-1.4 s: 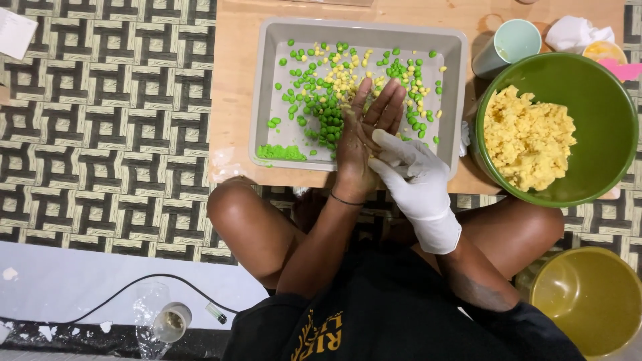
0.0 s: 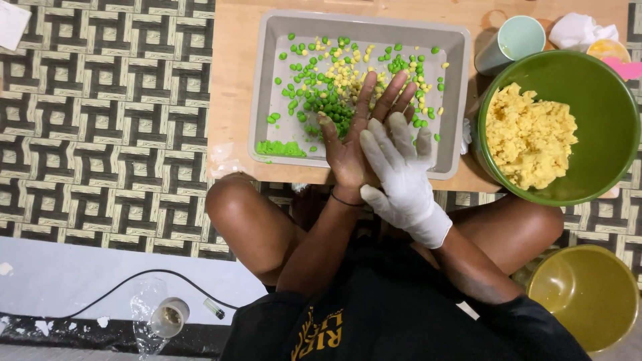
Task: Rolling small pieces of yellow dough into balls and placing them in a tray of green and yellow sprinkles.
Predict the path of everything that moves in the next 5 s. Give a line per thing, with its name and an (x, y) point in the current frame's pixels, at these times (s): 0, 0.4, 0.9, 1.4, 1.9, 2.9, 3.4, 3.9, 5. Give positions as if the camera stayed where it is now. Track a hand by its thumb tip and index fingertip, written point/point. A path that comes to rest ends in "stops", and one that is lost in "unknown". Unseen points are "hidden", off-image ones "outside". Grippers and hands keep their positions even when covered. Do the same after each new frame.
left hand: (317, 123)/(373, 74) (310, 125)/(367, 75) (294, 123)/(333, 84) (283, 126)/(318, 86) (289, 126)/(324, 87) (312, 120)/(369, 78) (309, 118)/(363, 76) (303, 120)/(361, 78) (291, 125)/(331, 81)
right hand: (364, 197)/(362, 132) (372, 166)/(370, 138) (401, 107)/(397, 100) (376, 138)/(394, 131) (388, 137)/(391, 135) (349, 184)/(356, 123) (349, 215)/(341, 151) (370, 186)/(370, 125) (384, 141)/(393, 132)

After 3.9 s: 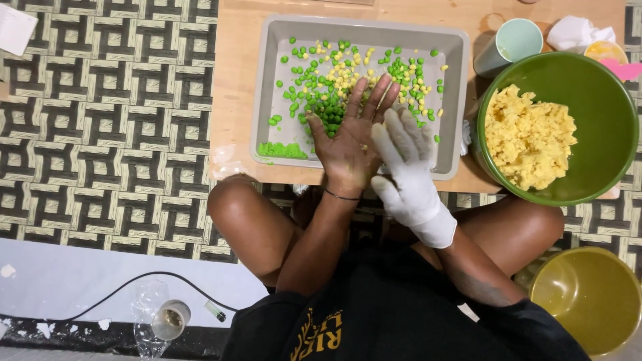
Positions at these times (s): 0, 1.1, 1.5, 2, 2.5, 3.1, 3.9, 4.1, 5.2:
left hand: (305, 121)/(363, 80) (292, 127)/(332, 82) (297, 127)/(336, 83) (349, 112)/(365, 85) (313, 122)/(362, 80) (297, 126)/(353, 77) (294, 127)/(345, 82) (293, 127)/(341, 82) (295, 125)/(334, 83)
right hand: (372, 187)/(371, 127) (385, 143)/(394, 133) (390, 142)/(395, 138) (377, 165)/(364, 130) (359, 194)/(374, 122) (353, 220)/(354, 148) (376, 152)/(369, 152) (388, 132)/(396, 117) (383, 137)/(388, 136)

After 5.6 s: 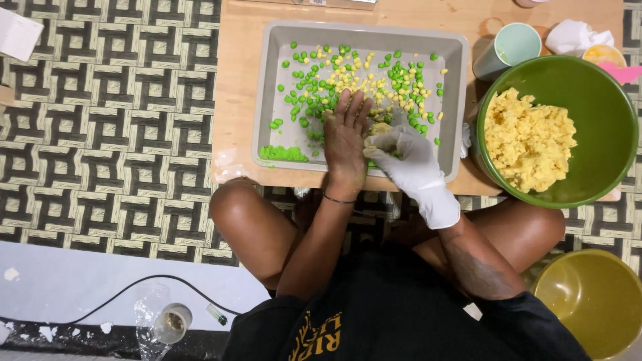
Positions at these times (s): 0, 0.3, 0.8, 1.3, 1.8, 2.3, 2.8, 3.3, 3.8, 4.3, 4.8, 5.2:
small yellow dough piece: hidden hidden hidden hidden hidden hidden (367, 153) (359, 148) (352, 142) (354, 151) (357, 159) (359, 167)
left hand: (321, 117)/(346, 89) (358, 115)/(364, 93) (350, 108)/(354, 89) (319, 111)/(360, 81) (297, 110)/(331, 76) (296, 113)/(335, 79) (350, 109)/(374, 84) (333, 107)/(352, 82) (304, 113)/(354, 74) (315, 119)/(367, 81) (303, 117)/(353, 76) (295, 117)/(337, 85)
right hand: (371, 155)/(371, 148) (361, 164)/(357, 148) (369, 172)/(356, 132) (383, 173)/(390, 137) (387, 147)/(395, 122) (402, 141)/(405, 138) (365, 160)/(365, 147) (353, 179)/(349, 134) (371, 190)/(373, 126) (342, 196)/(355, 126) (347, 210)/(350, 140) (355, 168)/(353, 152)

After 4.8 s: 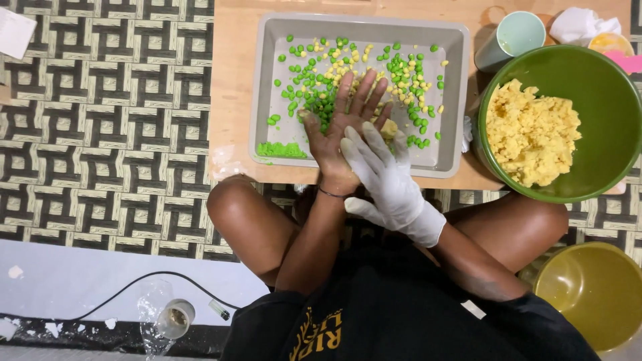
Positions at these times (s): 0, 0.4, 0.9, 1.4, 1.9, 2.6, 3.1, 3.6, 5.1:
small yellow dough piece: hidden hidden hidden hidden (366, 145) (348, 138) hidden hidden hidden
left hand: (300, 114)/(350, 72) (291, 115)/(334, 81) (276, 121)/(308, 91) (283, 121)/(315, 92) (317, 108)/(353, 87) (327, 104)/(340, 86) (304, 114)/(358, 69) (308, 115)/(363, 72) (300, 116)/(336, 91)
right hand: (345, 209)/(347, 138) (353, 166)/(351, 150) (389, 130)/(392, 118) (386, 133)/(394, 130) (371, 148)/(371, 140) (376, 158)/(379, 121) (350, 188)/(351, 133) (340, 189)/(345, 125) (399, 138)/(402, 134)

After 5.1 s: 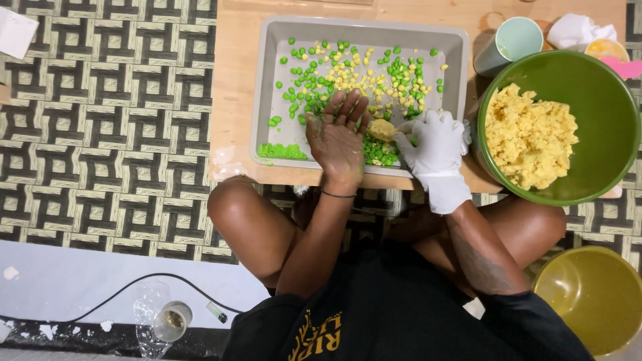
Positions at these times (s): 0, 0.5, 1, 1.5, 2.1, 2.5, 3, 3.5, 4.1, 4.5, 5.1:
small yellow dough piece: hidden hidden hidden hidden (364, 152) (404, 100) hidden hidden hidden hidden hidden
small yellow dough piece: hidden hidden hidden hidden hidden hidden hidden (368, 154) (361, 142) (370, 157) hidden
left hand: (302, 117)/(338, 92) (335, 106)/(358, 88) (317, 118)/(374, 76) (301, 120)/(354, 77) (298, 124)/(342, 82) (288, 123)/(329, 84) (291, 122)/(330, 86) (323, 111)/(362, 87) (337, 108)/(352, 87) (324, 111)/(365, 78) (309, 113)/(357, 69)
right hand: (401, 139)/(404, 135) (369, 151)/(347, 128) (347, 177)/(372, 115) (345, 221)/(346, 144) (367, 160)/(362, 140) (414, 119)/(401, 104) (394, 139)/(399, 130) (368, 153)/(366, 146) (370, 167)/(378, 130) (365, 180)/(386, 119) (345, 217)/(352, 144)

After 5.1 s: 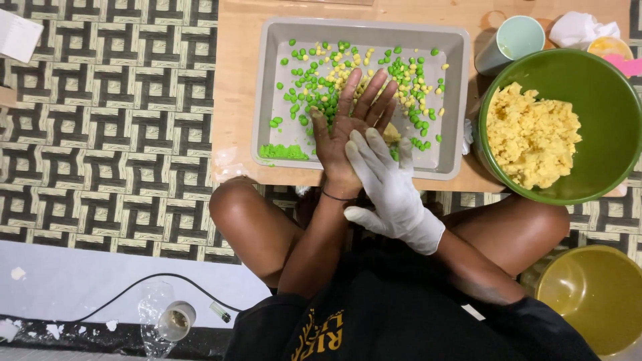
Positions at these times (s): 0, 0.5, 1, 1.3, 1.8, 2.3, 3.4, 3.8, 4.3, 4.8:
left hand: (308, 114)/(357, 70) (306, 113)/(357, 72) (324, 119)/(373, 81) (331, 114)/(373, 80) (300, 114)/(332, 84) (291, 117)/(317, 94) (332, 111)/(365, 90) (347, 107)/(346, 89) (299, 118)/(347, 72) (309, 121)/(360, 71)
right hand: (345, 219)/(352, 145) (355, 186)/(347, 144) (362, 194)/(361, 127) (358, 204)/(349, 124) (360, 162)/(349, 143) (384, 134)/(394, 128) (356, 155)/(356, 138) (368, 156)/(363, 125) (335, 216)/(342, 149) (352, 177)/(368, 110)

